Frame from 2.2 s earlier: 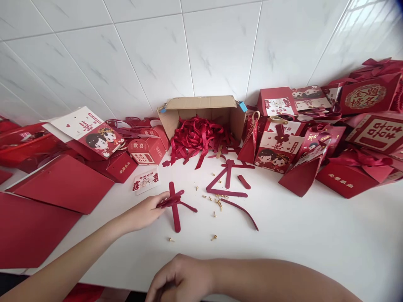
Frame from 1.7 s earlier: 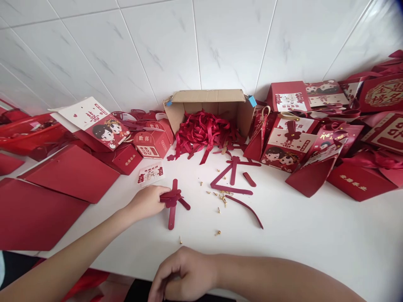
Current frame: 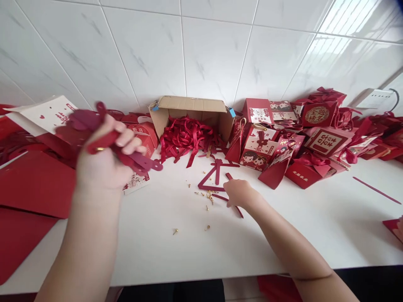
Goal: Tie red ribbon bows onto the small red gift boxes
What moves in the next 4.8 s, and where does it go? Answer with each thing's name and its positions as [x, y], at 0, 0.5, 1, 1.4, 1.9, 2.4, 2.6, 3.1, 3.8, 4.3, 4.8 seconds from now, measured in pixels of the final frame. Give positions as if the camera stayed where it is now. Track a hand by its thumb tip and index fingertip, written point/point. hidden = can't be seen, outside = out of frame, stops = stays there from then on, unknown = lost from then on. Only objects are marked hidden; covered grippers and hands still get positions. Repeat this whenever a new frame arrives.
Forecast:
bunch of dark red handle straps: [107, 141] [142, 149] [165, 154] [179, 158] [181, 161] [185, 159] [180, 154] [148, 150] [149, 151] [156, 152] [165, 149]
short folded dark red strap: [231, 179] [231, 179] [232, 176] [221, 144] [203, 140] hidden hidden hidden hidden hidden hidden
dark red handle strap: [207, 177] [207, 177] [207, 177] [207, 177] [207, 177] [207, 177] [207, 177] [207, 174] [216, 179] [220, 180] [212, 158]
flower-ended dark red strap: [217, 173] [217, 173] [217, 173] [217, 173] [217, 173] [216, 172] [216, 171] [215, 170] [218, 177] [223, 177] [216, 157]
flower-ended dark red strap: [228, 164] [228, 164] [228, 164] [228, 164] [228, 164] [228, 164] [228, 164] [225, 172] [213, 166] [214, 166] [217, 160]
right hand: [230, 207]/[228, 197] [230, 174]/[233, 175] [229, 174]/[234, 175] [214, 150]/[220, 155] [205, 150]/[205, 150] [192, 161]/[187, 163] [191, 159]/[187, 154] [220, 167]/[223, 165] [213, 166]/[216, 165] [213, 168]/[216, 167] [210, 154]/[213, 155]

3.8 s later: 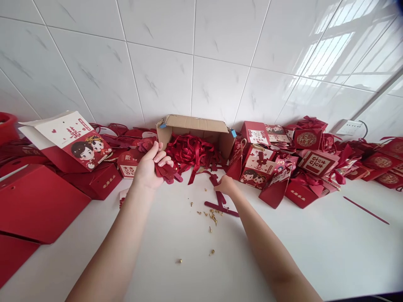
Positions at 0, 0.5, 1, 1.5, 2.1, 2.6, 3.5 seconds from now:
bunch of dark red handle straps: [161, 168] [167, 168] [177, 166] [179, 165] [160, 159] [194, 170] [188, 174]
dark red handle strap: [219, 196] [224, 197] [219, 176] hidden hidden hidden hidden
flower-ended dark red strap: [221, 195] [226, 195] [222, 174] hidden hidden hidden hidden
flower-ended dark red strap: [216, 183] [217, 183] [223, 178] hidden hidden hidden hidden
long dark red strap: [222, 209] [222, 209] [222, 209] [222, 209] [220, 201] [201, 166] hidden
left hand: [158, 142]/[161, 146] [165, 143]/[167, 149] [191, 155]/[187, 159] [187, 152]/[189, 158] [170, 143]/[170, 151] [203, 161]/[204, 165] [199, 162]/[191, 170]
right hand: [216, 183]/[218, 182] [216, 186]/[218, 184] [216, 171]/[219, 172] [211, 186]/[208, 182] [220, 200]/[222, 199] [208, 174]/[204, 171] [197, 175]/[197, 178]

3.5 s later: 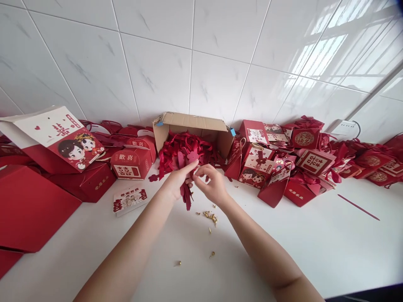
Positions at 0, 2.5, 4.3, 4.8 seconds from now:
bunch of red ribbons: [181, 148] [181, 149] hidden [304, 255]
left hand: [199, 162]/[190, 170] [162, 138]/[173, 135] [193, 289]/[187, 221] [223, 233]/[203, 193]
right hand: [196, 175]/[196, 178] [295, 156]/[290, 153] unknown

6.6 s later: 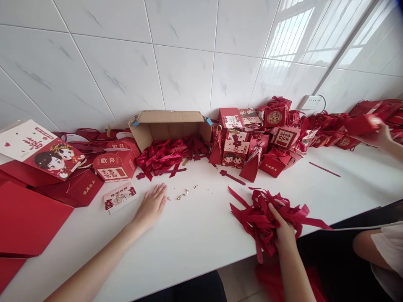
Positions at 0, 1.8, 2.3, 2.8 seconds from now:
bunch of red ribbons: [268, 218] [267, 218] [254, 212] [242, 207]
pile of small gold fasteners: [181, 195] [145, 196] stops
left hand: [166, 197]/[168, 186] [178, 209]/[178, 191] [156, 198]/[150, 183] [149, 196]/[143, 181]

